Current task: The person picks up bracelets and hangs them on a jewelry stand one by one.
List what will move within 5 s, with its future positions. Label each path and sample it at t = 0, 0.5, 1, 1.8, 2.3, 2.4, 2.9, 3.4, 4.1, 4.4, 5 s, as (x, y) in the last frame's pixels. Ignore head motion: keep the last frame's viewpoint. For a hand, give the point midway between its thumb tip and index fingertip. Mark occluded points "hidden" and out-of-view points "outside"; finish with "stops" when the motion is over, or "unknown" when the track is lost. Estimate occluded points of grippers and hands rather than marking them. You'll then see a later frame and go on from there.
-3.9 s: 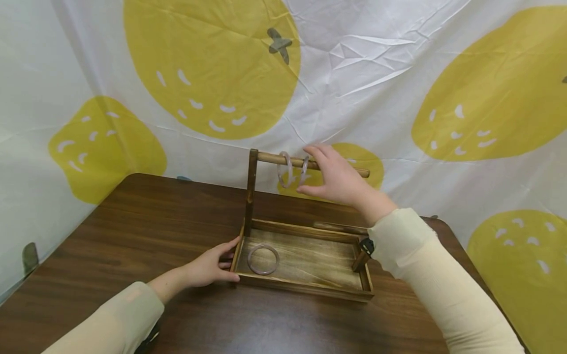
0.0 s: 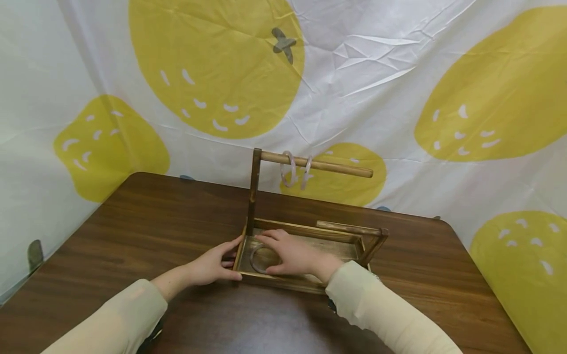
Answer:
pale pink translucent bangle: (264, 259) (264, 259) (263, 259) (262, 257) (262, 255) (262, 253) (263, 247) (267, 246) (272, 237) (275, 231) (284, 225)
right hand: (264, 249) (262, 253) (261, 256) (262, 255) (262, 248) (262, 247) (263, 242) (265, 242) (271, 233) (275, 226) (284, 220)

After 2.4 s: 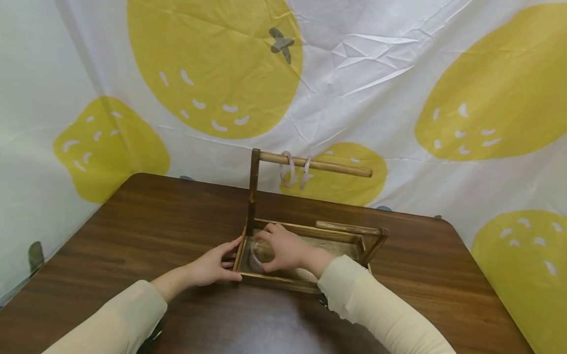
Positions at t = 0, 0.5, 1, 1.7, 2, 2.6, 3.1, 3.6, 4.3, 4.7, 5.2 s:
pale pink translucent bangle: (261, 254) (263, 248) (267, 246) (271, 238) (275, 232) (283, 225) (295, 219) (308, 214) (332, 205) (348, 202) (359, 200)
right hand: (262, 248) (262, 243) (265, 242) (270, 233) (274, 226) (283, 220) (295, 214) (307, 208) (329, 198) (345, 195) (357, 193)

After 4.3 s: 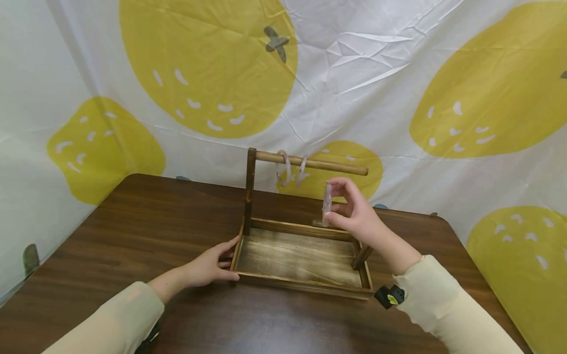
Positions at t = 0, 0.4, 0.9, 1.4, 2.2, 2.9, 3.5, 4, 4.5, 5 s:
pale pink translucent bangle: (328, 204) (344, 200) (355, 198) (364, 197) (371, 193) (371, 186) (368, 177) (364, 172) (361, 168) (355, 164)
right hand: (325, 196) (341, 193) (353, 191) (362, 189) (369, 186) (370, 177) (365, 171) (362, 166) (357, 163) (350, 158)

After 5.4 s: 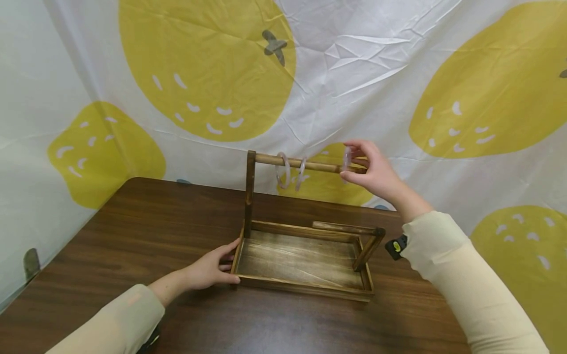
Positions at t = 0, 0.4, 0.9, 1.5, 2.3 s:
pale pink translucent bangle: (346, 163) (340, 163) (333, 165) (326, 169) (320, 174)
right hand: (341, 159) (336, 159) (329, 162) (323, 167) (318, 172)

